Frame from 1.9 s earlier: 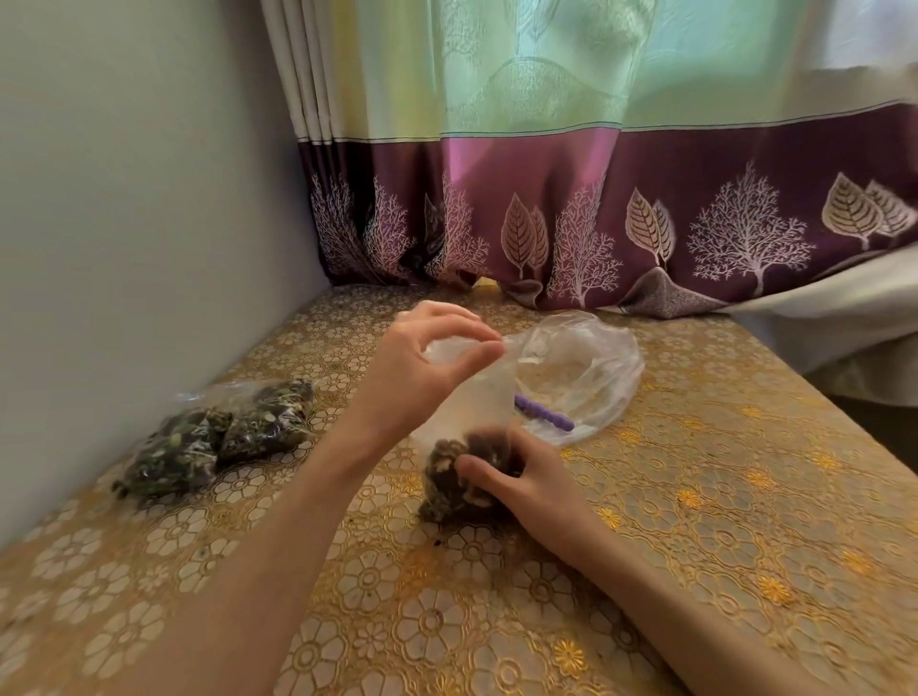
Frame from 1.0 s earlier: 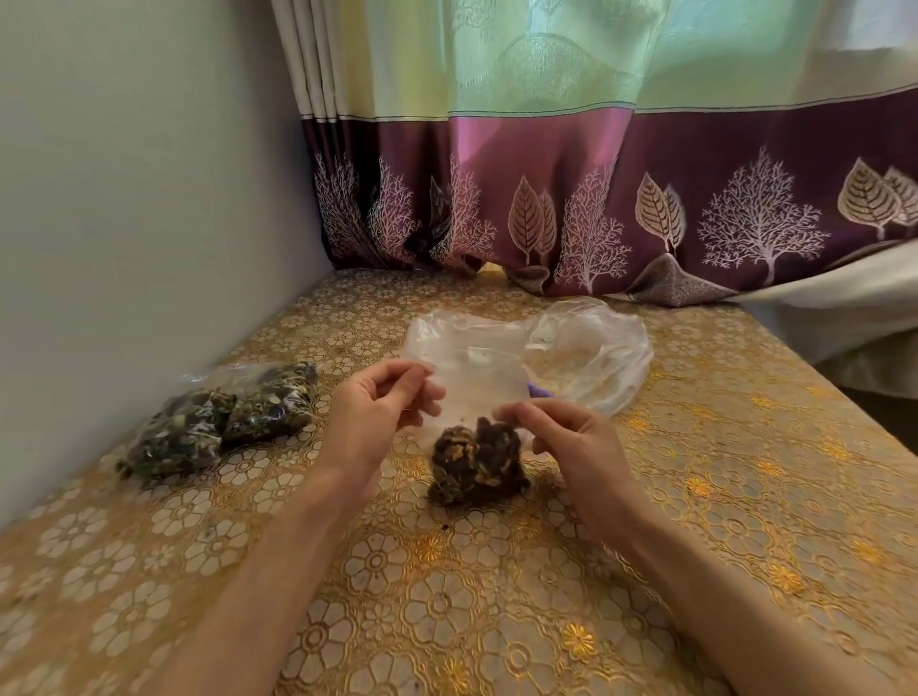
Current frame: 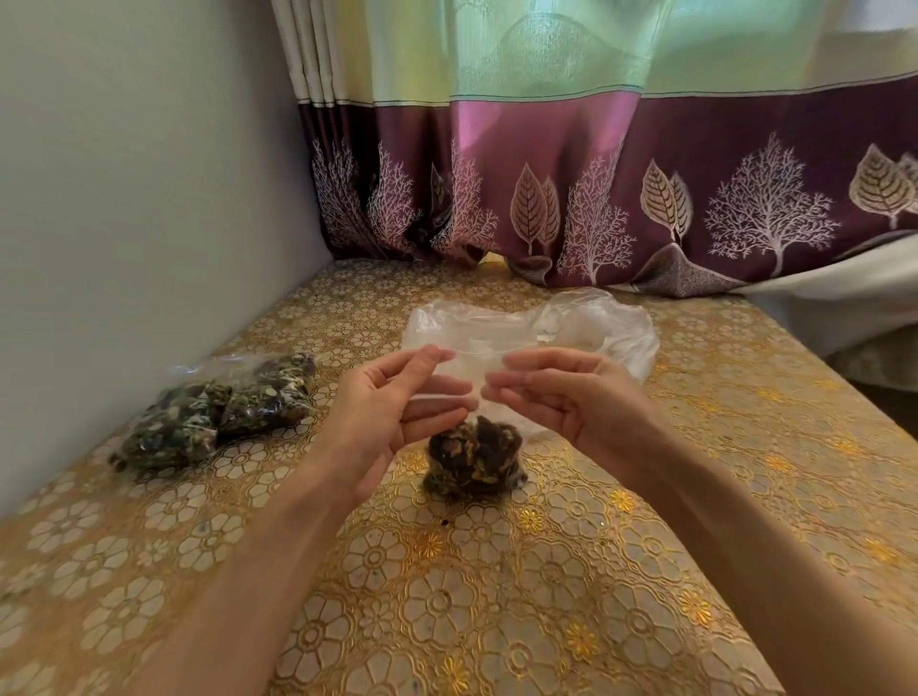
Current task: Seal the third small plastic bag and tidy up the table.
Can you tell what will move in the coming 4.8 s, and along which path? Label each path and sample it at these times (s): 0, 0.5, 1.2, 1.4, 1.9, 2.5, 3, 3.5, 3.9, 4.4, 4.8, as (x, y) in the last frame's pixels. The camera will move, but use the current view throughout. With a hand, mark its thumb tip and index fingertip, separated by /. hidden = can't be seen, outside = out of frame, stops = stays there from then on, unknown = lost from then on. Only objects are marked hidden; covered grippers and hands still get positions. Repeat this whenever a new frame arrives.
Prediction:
left hand: (438, 352)/(459, 354) (429, 360)/(441, 352) (444, 359)/(442, 359) (445, 363)/(446, 362) (451, 359)/(461, 365) (471, 378)/(476, 379) (485, 383)/(488, 383) (489, 387)/(496, 375) (481, 391)/(489, 378) (441, 362)/(433, 370) (465, 428)/(465, 420)
right hand: (515, 383)/(497, 367) (533, 345)/(505, 346) (526, 353)/(519, 357) (524, 353)/(519, 360) (516, 353)/(510, 362) (502, 371)/(503, 372) (493, 380)/(489, 378) (488, 382)/(487, 382) (484, 384)/(482, 382) (539, 349)/(523, 364) (541, 353)/(518, 365)

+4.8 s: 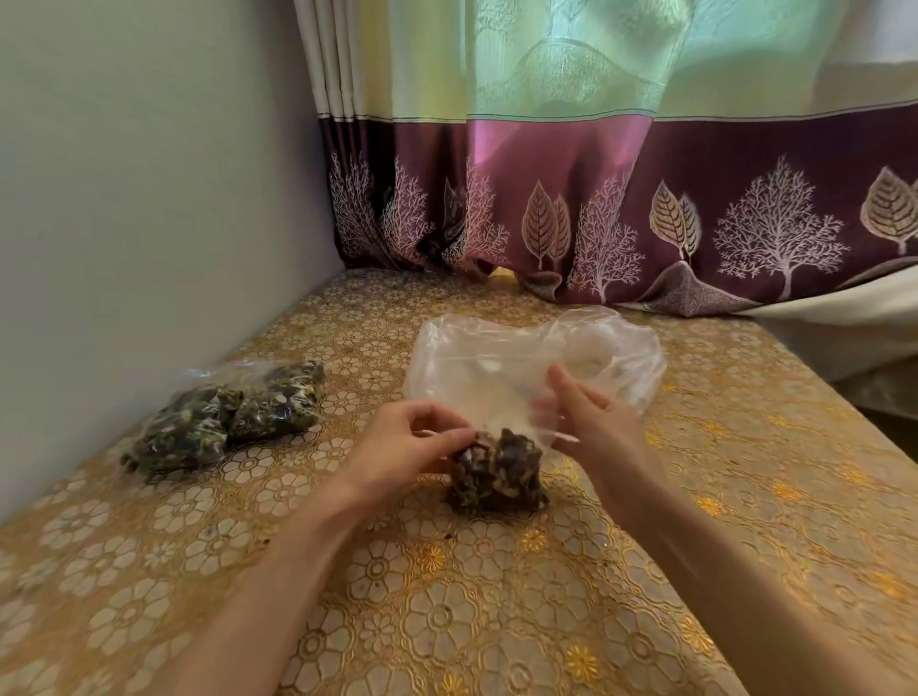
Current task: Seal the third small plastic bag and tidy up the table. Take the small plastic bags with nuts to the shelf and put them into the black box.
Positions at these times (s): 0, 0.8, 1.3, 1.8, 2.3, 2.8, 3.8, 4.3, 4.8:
small zip bag of nuts: (496, 452) (490, 440) (498, 403) (657, 272) hidden hidden hidden hidden hidden
small zip bag of nuts: (274, 399) (310, 387) (336, 397) (358, 434) (601, 395) hidden hidden hidden hidden
left hand: (471, 442)/(471, 434) (349, 387)/(311, 383) (350, 425)/(315, 378) (378, 408)/(355, 420) (632, 339)/(618, 424) unknown
right hand: (549, 370)/(526, 381) (480, 432)/(496, 407) (491, 422)/(497, 413) (635, 372)/(642, 383) outside unknown

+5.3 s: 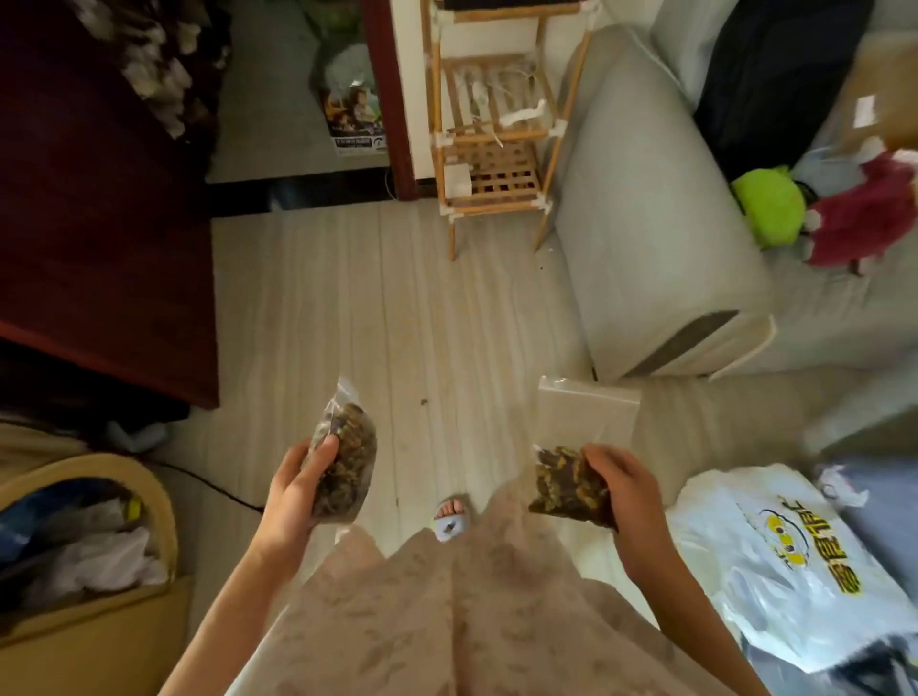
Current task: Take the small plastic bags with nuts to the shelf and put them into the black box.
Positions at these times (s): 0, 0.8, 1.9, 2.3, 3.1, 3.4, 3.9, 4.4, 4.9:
small zip bag of nuts: (579, 459) (610, 88) outside outside outside outside hidden hidden hidden
small zip bag of nuts: (343, 456) (436, 180) outside outside outside outside hidden hidden hidden
left hand: (334, 439)/(339, 442) (430, 152)/(435, 159) outside outside outside (478, 64)/(480, 51) (591, 205)/(581, 196) (616, 336)/(601, 329) (582, 503)/(562, 501)
right hand: (581, 449)/(578, 451) (607, 119)/(604, 123) outside outside outside outside (476, 84)/(485, 92) (448, 230)/(464, 233) (337, 463)/(359, 463)

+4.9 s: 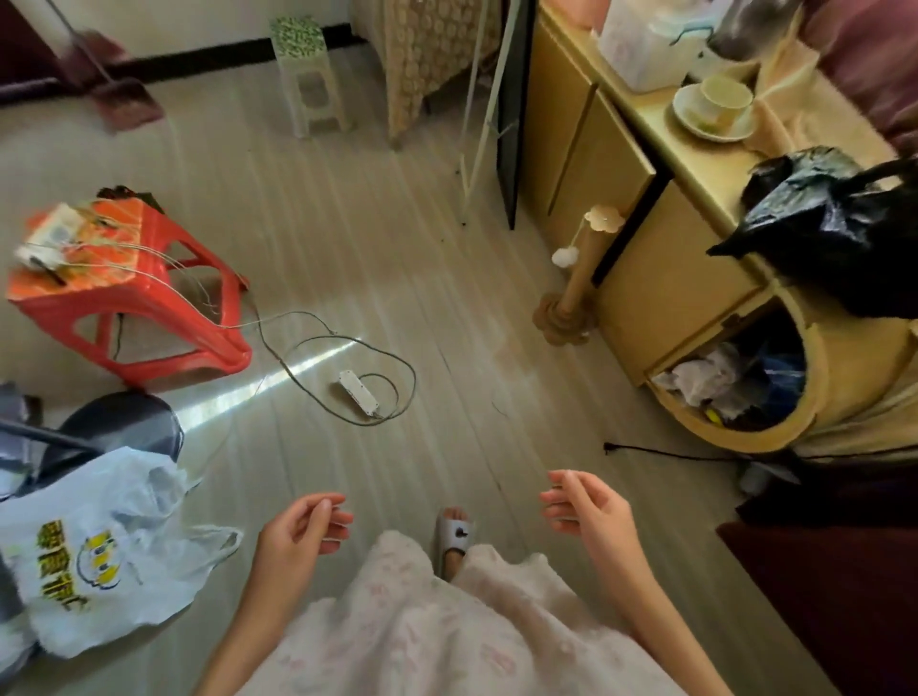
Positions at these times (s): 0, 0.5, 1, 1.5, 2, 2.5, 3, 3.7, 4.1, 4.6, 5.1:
left hand: (324, 504)/(344, 501) (357, 327)/(370, 326) (384, 118)/(397, 111) (384, 61)/(393, 60) (340, 6)/(349, 2) outside outside outside outside outside outside
right hand: (564, 474)/(544, 479) (530, 283)/(517, 290) (512, 121)/(500, 125) (497, 19)/(491, 30) outside outside outside outside outside outside outside

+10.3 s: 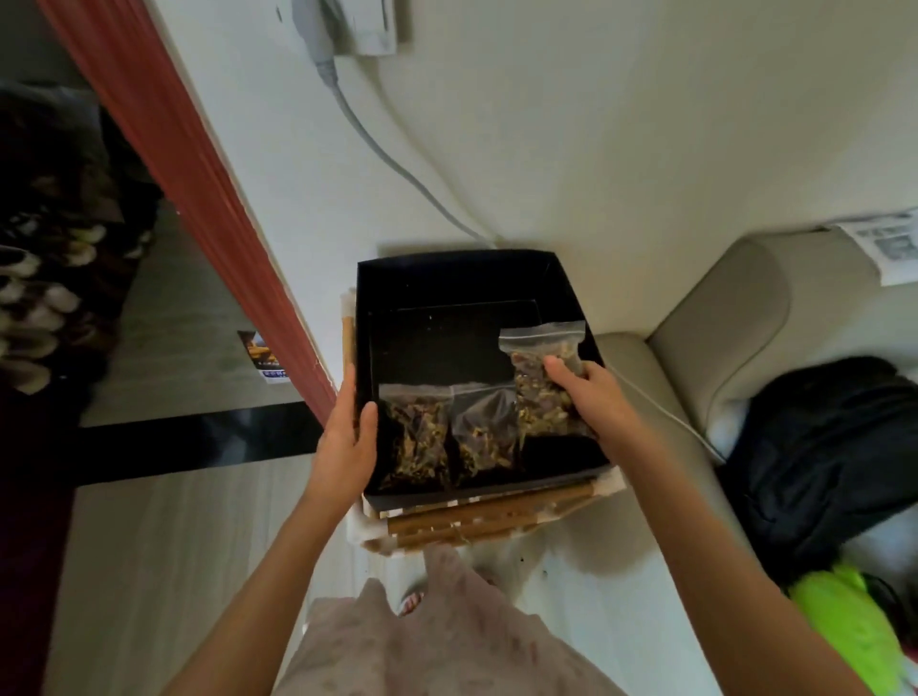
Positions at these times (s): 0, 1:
small zip bag of nuts: (545, 380) (530, 421)
right hand: (544, 356)/(545, 368) (536, 417)/(553, 421)

